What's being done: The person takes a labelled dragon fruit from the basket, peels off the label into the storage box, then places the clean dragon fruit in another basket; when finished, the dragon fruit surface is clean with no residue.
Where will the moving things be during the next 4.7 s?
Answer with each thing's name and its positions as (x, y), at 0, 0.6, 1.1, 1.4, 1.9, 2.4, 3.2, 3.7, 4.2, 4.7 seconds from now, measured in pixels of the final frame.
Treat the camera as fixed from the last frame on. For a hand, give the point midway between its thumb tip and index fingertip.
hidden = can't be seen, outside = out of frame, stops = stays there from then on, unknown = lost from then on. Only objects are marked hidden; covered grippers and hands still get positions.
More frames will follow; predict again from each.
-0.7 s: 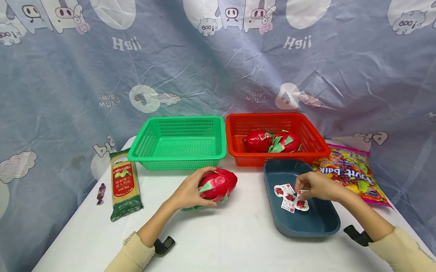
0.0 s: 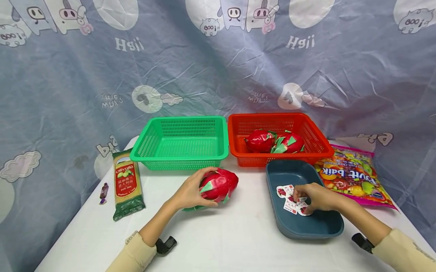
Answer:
red dragon fruit with green scales: (217, 186) (218, 186) (217, 186) (217, 186) (217, 186) (217, 185) (217, 185) (226, 166) (273, 107) (274, 126)
left hand: (222, 187) (221, 187) (221, 187) (221, 187) (221, 186) (221, 186) (221, 186) (231, 165) (275, 111) (280, 124)
right hand: (304, 208) (301, 206) (305, 206) (302, 207) (300, 205) (324, 137) (326, 143) stops

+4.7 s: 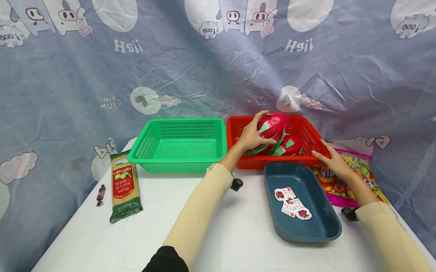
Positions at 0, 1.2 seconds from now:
red dragon fruit with green scales: (272, 128) (268, 141)
left hand: (278, 126) (272, 138)

